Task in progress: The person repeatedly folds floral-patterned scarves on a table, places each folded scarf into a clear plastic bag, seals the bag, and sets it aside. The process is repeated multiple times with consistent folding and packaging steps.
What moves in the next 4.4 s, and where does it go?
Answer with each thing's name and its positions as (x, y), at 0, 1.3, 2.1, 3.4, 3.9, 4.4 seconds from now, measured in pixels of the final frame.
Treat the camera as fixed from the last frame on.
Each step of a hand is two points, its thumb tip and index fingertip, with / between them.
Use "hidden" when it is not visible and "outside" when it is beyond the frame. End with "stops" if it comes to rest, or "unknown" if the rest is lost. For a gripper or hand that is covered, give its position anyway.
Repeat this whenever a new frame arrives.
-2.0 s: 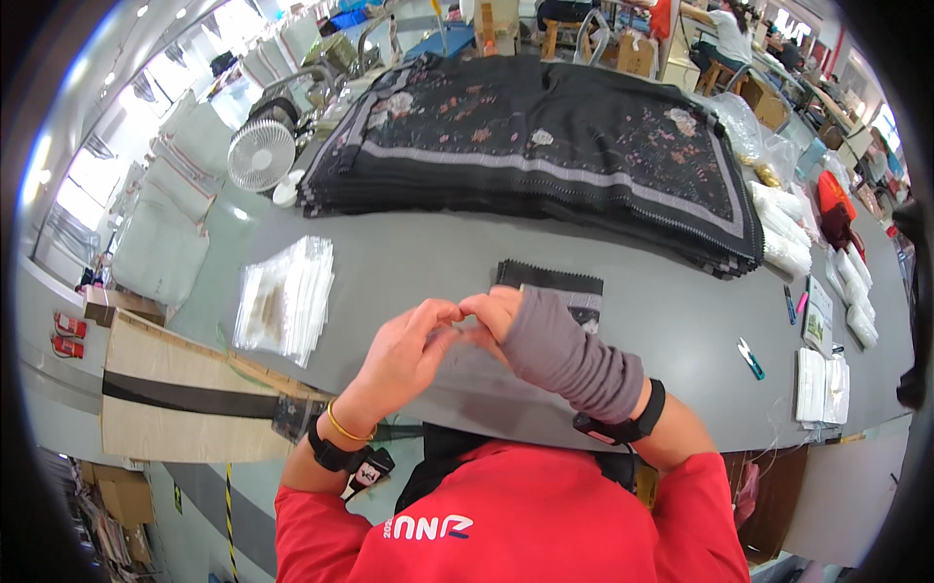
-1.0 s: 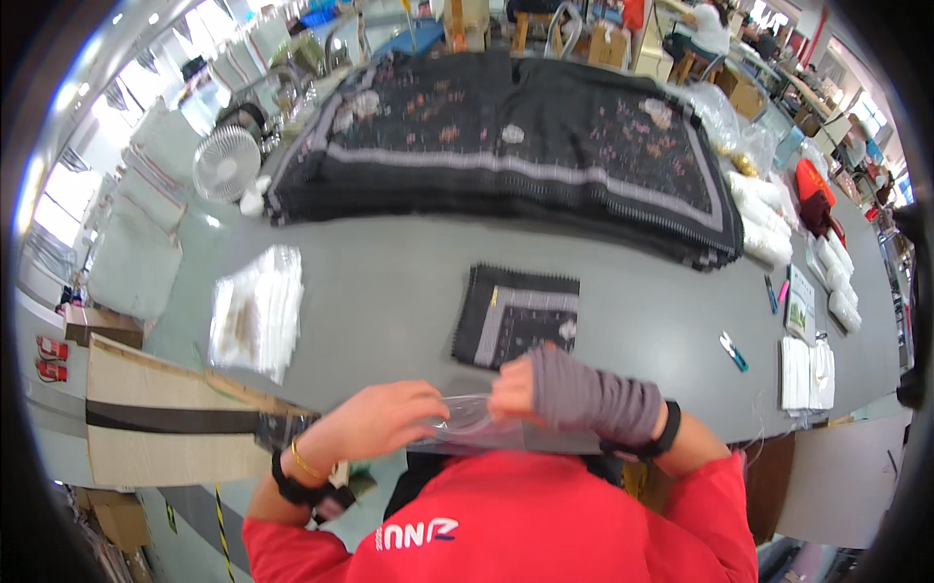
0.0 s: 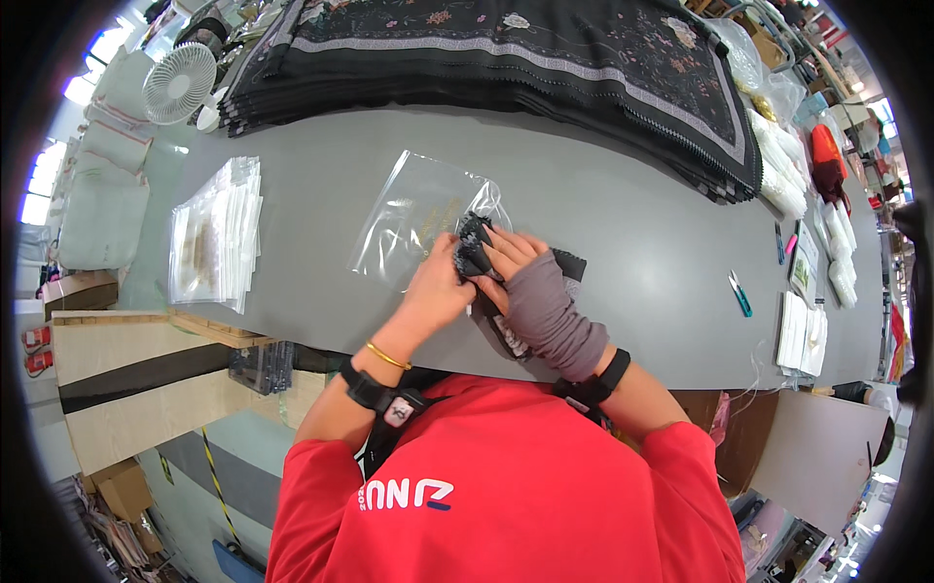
clear plastic bag: (426, 222) (442, 213) (422, 237) (385, 232) (393, 259) (375, 349)
black floral scarf: (514, 280) (427, 210) (411, 233) (371, 232) (386, 263) (366, 353)
left hand: (470, 277)/(469, 248) (482, 338)/(467, 285) (462, 277)/(467, 207) (262, 192)/(268, 175) (399, 286)/(367, 239) (344, 410)/(360, 379)
right hand: (485, 282)/(480, 240) (433, 268)/(407, 229) (487, 290)/(470, 261) (478, 258)/(491, 254) (420, 253)/(402, 210) (368, 370)/(319, 332)

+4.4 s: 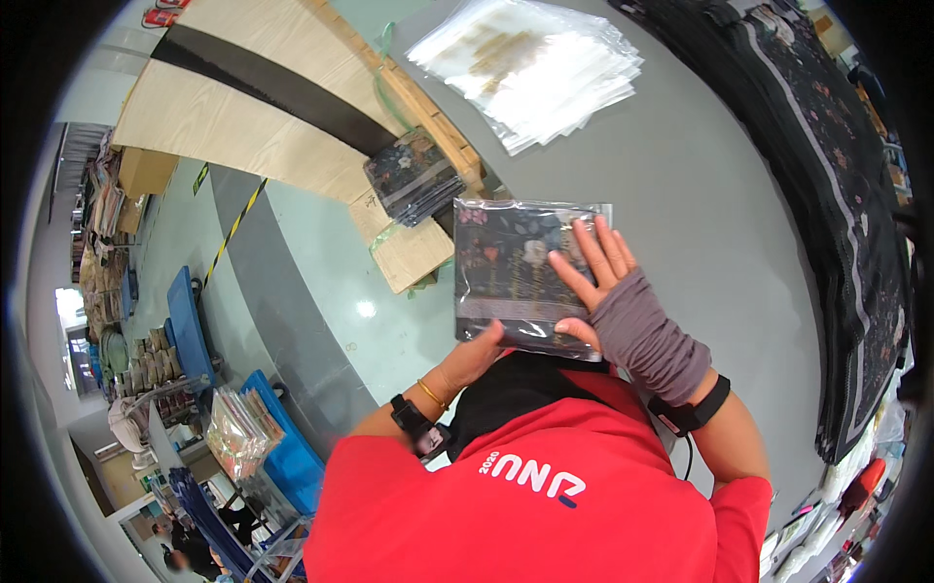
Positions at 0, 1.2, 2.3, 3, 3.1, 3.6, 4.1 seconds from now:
clear plastic bag: (528, 277) (415, 184) stops
black floral scarf: (528, 277) (415, 184) stops
black floral scarf: (817, 146) (817, 146) (871, 261) (878, 301) (878, 298) (893, 290) (859, 225)
left hand: (492, 321)/(516, 300) (380, 191)/(347, 202) (820, 249)/(820, 254) (849, 426)/(842, 424) (848, 423)/(842, 422) (877, 407)/(853, 424) (716, 12)/(712, 7)
right hand: (565, 320)/(563, 248) (666, 290)/(664, 252) (822, 449)/(830, 449) (842, 459)/(845, 452) (844, 454)/(850, 448) (846, 493)/(858, 483) (822, 525)/(829, 519)

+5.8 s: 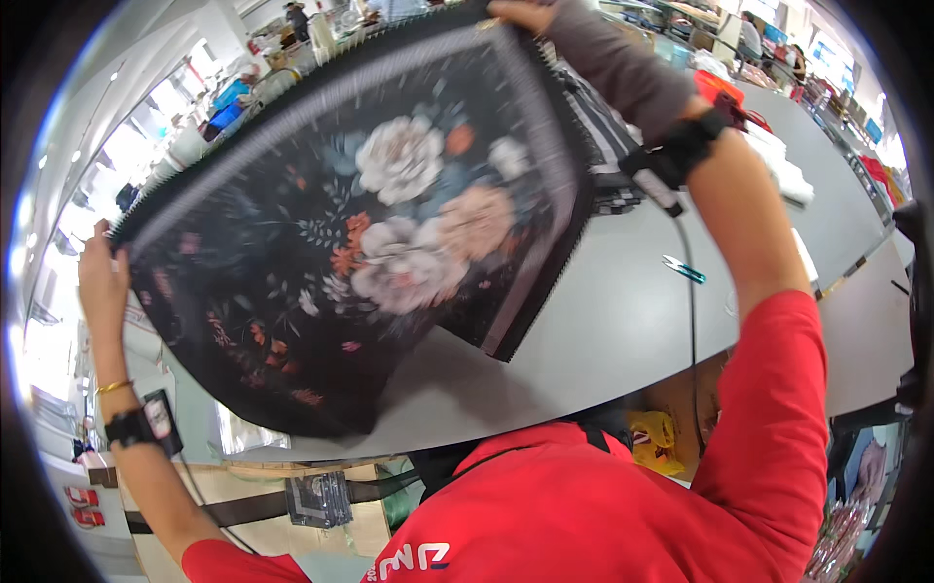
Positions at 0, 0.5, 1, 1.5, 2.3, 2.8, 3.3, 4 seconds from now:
black floral scarf: (358, 240) (131, 247) (383, 362) (478, 349) (484, 351) (491, 322) (489, 295) (511, 285)
right hand: (403, 9)/(389, 9) (310, 41)/(303, 40) (490, 181)/(483, 178) (561, 428)/(549, 409) (620, 294)/(618, 298) (643, 316)/(641, 312) (538, 295)/(537, 264) (499, 292)/(501, 301)

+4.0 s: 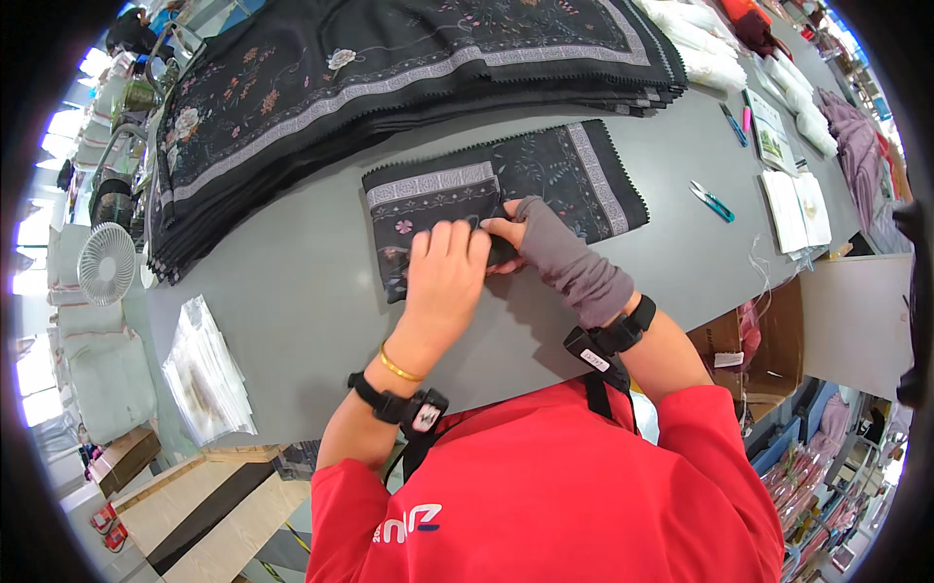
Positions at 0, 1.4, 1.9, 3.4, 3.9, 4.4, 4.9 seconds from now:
black floral scarf: (496, 201) (439, 224) (430, 229) (429, 257) (429, 257) (429, 251) (496, 280)
clear plastic bag: hidden hidden hidden (350, 279) (448, 368) (240, 282) (363, 268)
left hand: (468, 261)/(473, 235) (385, 244)/(376, 221) (381, 245)/(356, 215) (326, 358)/(324, 346) (366, 393)/(363, 380) (305, 335)/(280, 321) (428, 314)/(417, 288)
right hand: (481, 213)/(482, 222) (486, 285)/(446, 258) (458, 257)/(437, 207) (367, 355)/(335, 348) (530, 354)/(516, 354) (446, 286)/(405, 234) (479, 278)/(457, 245)

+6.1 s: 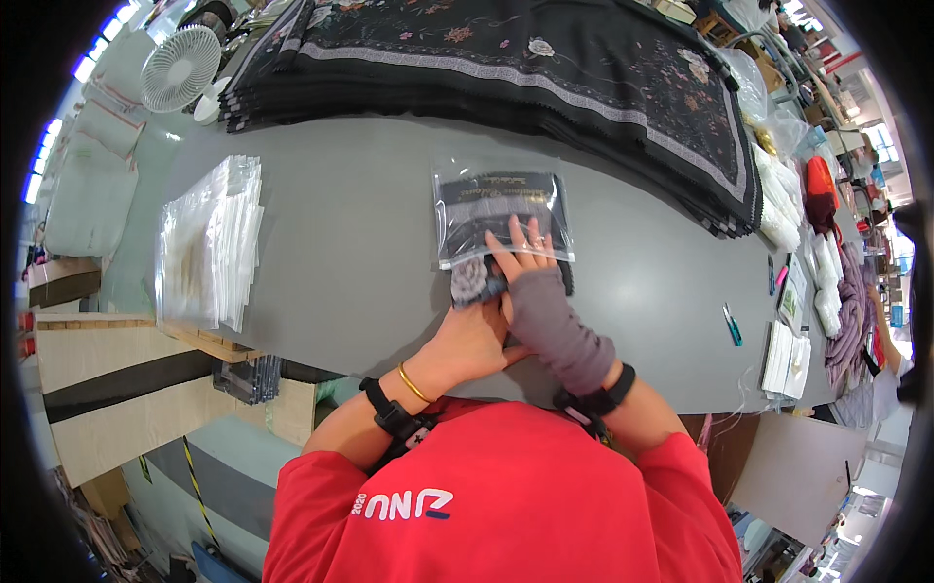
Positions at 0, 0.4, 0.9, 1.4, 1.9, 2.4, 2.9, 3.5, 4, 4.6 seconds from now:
black floral scarf: (504, 240) (491, 231) (487, 224) (507, 240) (498, 241) (493, 241) (483, 247) (384, 307) (303, 390) (236, 361)
clear plastic bag: (501, 216) (491, 228) (488, 223) (508, 250) (496, 244) (491, 243) (482, 249) (387, 306) (303, 390) (236, 361)
left hand: (531, 351)/(520, 288) (532, 360)/(524, 312) (532, 359)/(526, 307) (525, 320)/(538, 296) (513, 283)/(536, 225) (465, 343)/(478, 327) (450, 337)/(448, 333) (305, 292)/(305, 291) (306, 425)/(333, 392) (249, 370)/(267, 360)
right hand: (511, 279)/(492, 228) (487, 269)/(465, 232) (450, 244)/(441, 191) (482, 314)/(480, 261) (483, 328)/(488, 275) (539, 294)/(542, 258) (544, 304)/(547, 301) (477, 288)/(480, 255) (362, 387)/(324, 348) (394, 301)/(375, 282)

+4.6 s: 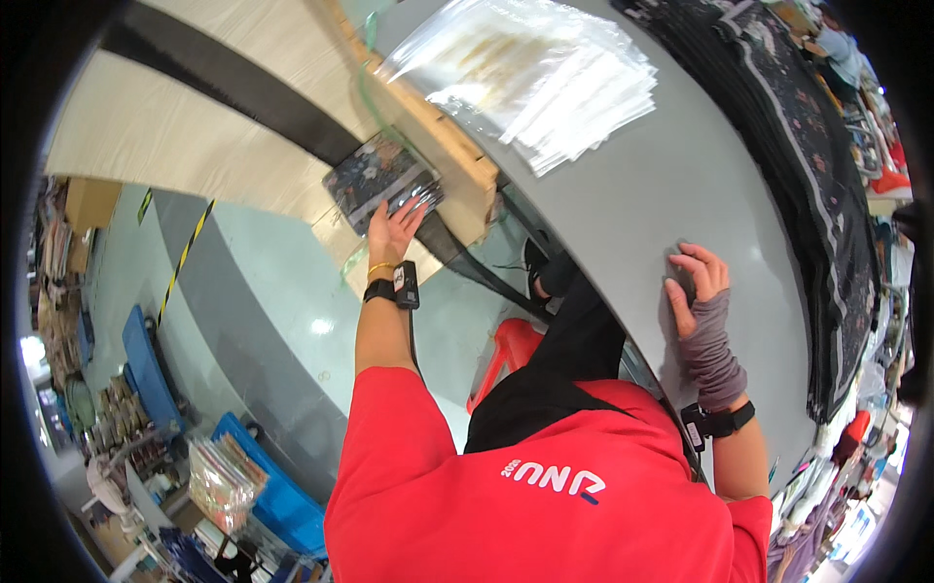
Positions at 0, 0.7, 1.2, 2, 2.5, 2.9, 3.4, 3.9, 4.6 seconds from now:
black floral scarf: (379, 178) (432, 211) stops
clear plastic bag: (379, 178) (432, 211) stops
black floral scarf: (803, 138) (823, 197) (838, 240) (848, 240) (819, 179) (823, 163) (819, 170) (891, 259) (797, 311)
left hand: (379, 196)/(399, 201) (405, 79)/(415, 81) (828, 381)/(832, 379) (855, 369)/(831, 375) (691, 3)/(691, 4) (827, 128)/(829, 125) (834, 217)/(845, 212) (879, 162)/(884, 149) unknown
right hand: (671, 283)/(675, 257) (815, 390)/(823, 390) (822, 405)/(819, 404) (847, 437)/(854, 427) (837, 441)/(842, 434) (865, 245)/(867, 243) (860, 218)/(860, 214) unknown

